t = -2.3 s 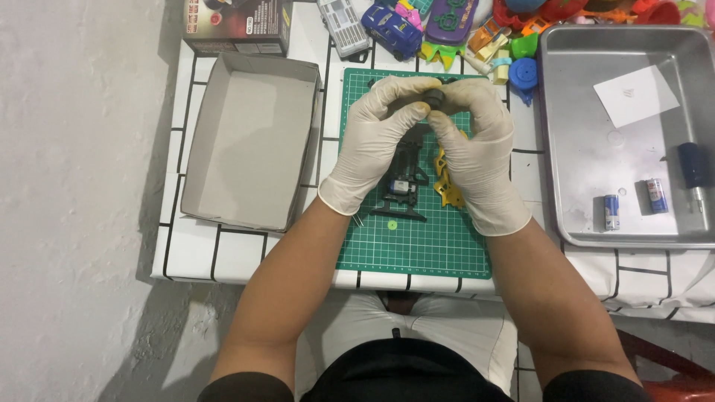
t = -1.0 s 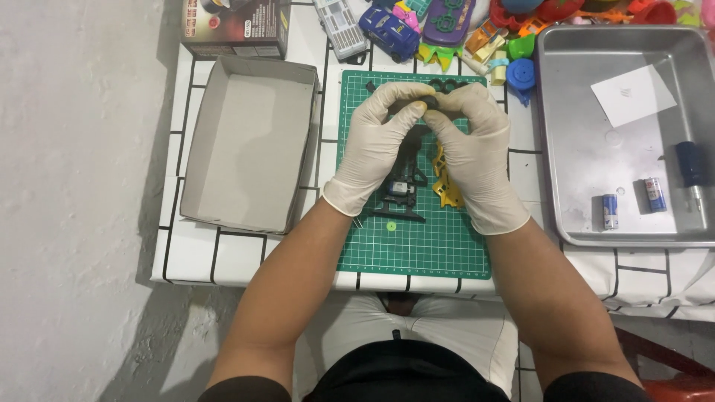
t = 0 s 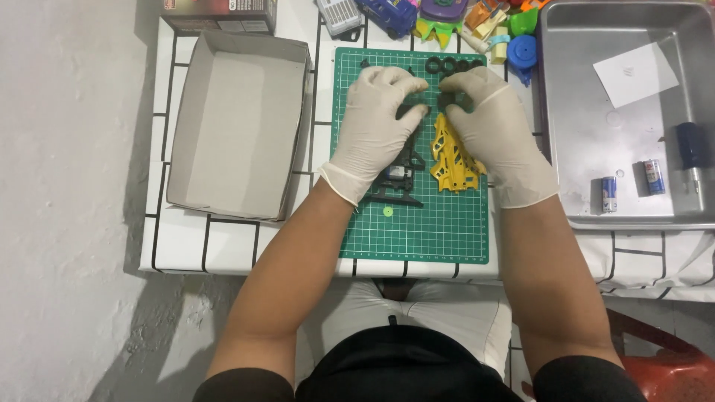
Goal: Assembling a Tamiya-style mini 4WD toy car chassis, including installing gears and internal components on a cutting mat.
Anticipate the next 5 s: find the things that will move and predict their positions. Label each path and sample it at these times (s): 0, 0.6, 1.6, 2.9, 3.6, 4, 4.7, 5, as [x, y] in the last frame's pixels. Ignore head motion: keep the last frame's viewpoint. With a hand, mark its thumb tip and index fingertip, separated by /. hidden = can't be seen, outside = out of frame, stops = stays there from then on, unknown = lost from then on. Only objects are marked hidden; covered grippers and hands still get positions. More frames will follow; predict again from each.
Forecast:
black rubber tire: hidden [449, 81] hidden [426, 75] [427, 76] [426, 76] [417, 77] [435, 76]
black plastic wheel hub: hidden [462, 80] [469, 89] [435, 76] [431, 76] [428, 76] [417, 77] [435, 76]
left hand: [424, 104]/[425, 88] [422, 115]/[419, 97] [447, 78]/[437, 84] [423, 81]/[429, 53] [422, 83]/[431, 57] [421, 83]/[431, 63] [416, 79]/[414, 59] [420, 82]/[423, 63]
right hand: [454, 106]/[441, 86] [488, 92]/[471, 75] [469, 95]/[470, 91] [430, 80]/[440, 60] [425, 88]/[434, 68] [429, 85]/[430, 75] [423, 88]/[434, 48] [435, 87]/[432, 58]

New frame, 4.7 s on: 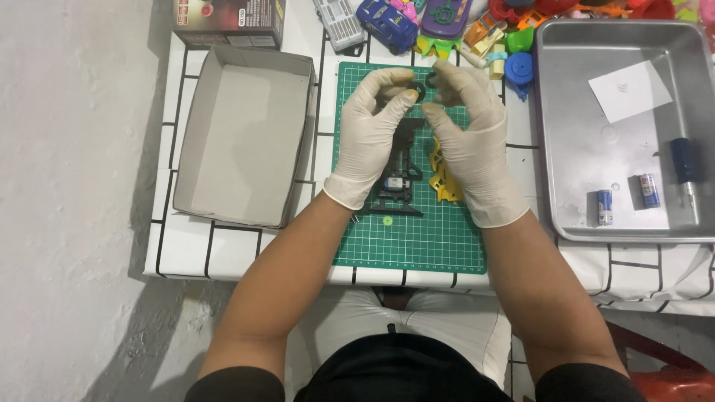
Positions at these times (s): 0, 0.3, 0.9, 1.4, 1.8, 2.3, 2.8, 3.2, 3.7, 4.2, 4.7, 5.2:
black rubber tire: [417, 92] [434, 90] [455, 116] stops
black plastic wheel hub: [417, 92] [434, 90] [455, 117] [455, 117] [455, 117] [455, 117] [455, 117] [455, 117] hidden hidden hidden hidden
black rubber tire: [432, 79] [432, 79] [432, 79] [432, 72] [432, 67] [416, 88] [421, 92] [425, 86] [429, 90] stops
black plastic wheel hub: [475, 81] [475, 81] [475, 81] [478, 85] [492, 82] [432, 92] [427, 94] [429, 88] [429, 90] stops
left hand: [416, 94]/[414, 75] [419, 97]/[422, 78] [411, 94]/[417, 82] [429, 79]/[431, 79] [435, 68]/[440, 49] [410, 86]/[429, 72] [417, 92]/[431, 70] [428, 96]/[430, 64] [428, 95]/[429, 68] [429, 93]/[432, 73] [429, 91]/[432, 75] [424, 96]/[425, 82]
right hand: [422, 102]/[433, 65] [434, 101]/[431, 74] [498, 105]/[480, 70] [483, 96]/[476, 75] [487, 91]/[487, 66] [430, 97]/[439, 81] [423, 98]/[432, 83] [419, 99]/[437, 68] [423, 98]/[434, 81] [424, 99]/[434, 94] [426, 98]/[434, 95] [429, 102]/[431, 77]

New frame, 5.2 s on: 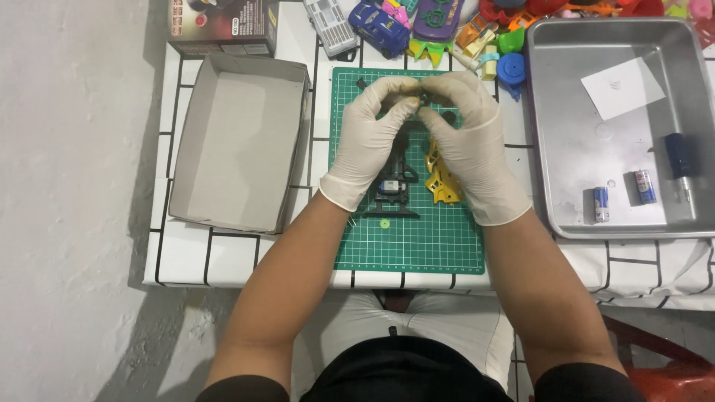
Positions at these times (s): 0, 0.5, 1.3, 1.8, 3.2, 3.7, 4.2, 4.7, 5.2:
black rubber tire: [425, 97] [439, 105] hidden hidden hidden hidden hidden hidden hidden
black plastic wheel hub: [425, 97] [439, 105] hidden hidden hidden hidden hidden hidden hidden
black rubber tire: [442, 82] [442, 82] [422, 82] [407, 82] [421, 90] [427, 93] [428, 96] [428, 97] [431, 101]
black plastic wheel hub: hidden hidden hidden [437, 86] [425, 90] [427, 93] [428, 96] [428, 98] [431, 102]
left hand: [416, 100]/[417, 86] [401, 93]/[402, 74] [436, 85]/[438, 85] [407, 79]/[412, 63] [418, 98]/[423, 74] [424, 100]/[422, 72] [424, 100]/[426, 77] [424, 97]/[427, 79] [418, 99]/[418, 76]
right hand: [421, 105]/[422, 81] [447, 106]/[446, 83] [458, 103]/[459, 97] [437, 96]/[436, 74] [422, 102]/[438, 64] [425, 99]/[431, 81] [425, 99]/[432, 92] [426, 99]/[432, 98] [420, 106]/[426, 77]

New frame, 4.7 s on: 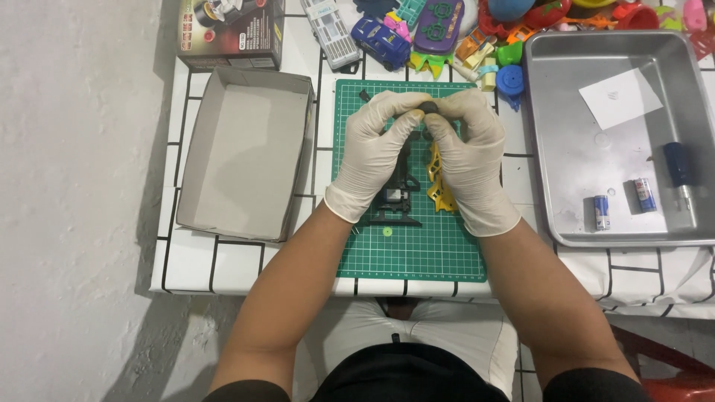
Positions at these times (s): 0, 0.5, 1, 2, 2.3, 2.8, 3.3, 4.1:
black rubber tire: [428, 108] [431, 112] [458, 108] [451, 113] hidden hidden hidden [448, 110]
black plastic wheel hub: [428, 108] [431, 112] [458, 108] [451, 113] hidden hidden hidden [448, 110]
left hand: [424, 108]/[427, 91] [418, 110]/[418, 88] [402, 100]/[402, 75] [395, 99]/[400, 78] [394, 96]/[397, 76] stops
right hand: [427, 110]/[432, 109] [421, 116]/[426, 89] [460, 115]/[460, 94] [450, 123]/[446, 101] [449, 126]/[445, 119] [430, 124]/[438, 99] [439, 123]/[434, 101] [459, 129]/[445, 99]

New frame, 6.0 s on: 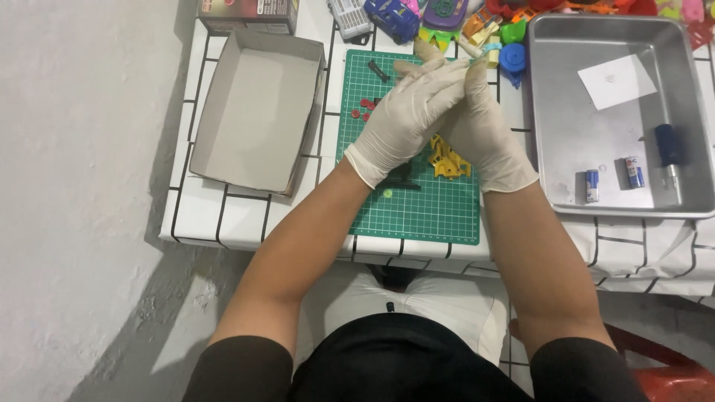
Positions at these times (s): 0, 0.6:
left hand: [446, 92]/[472, 72] [354, 175]/[324, 63]
right hand: [491, 65]/[416, 46] [541, 105]/[594, 42]

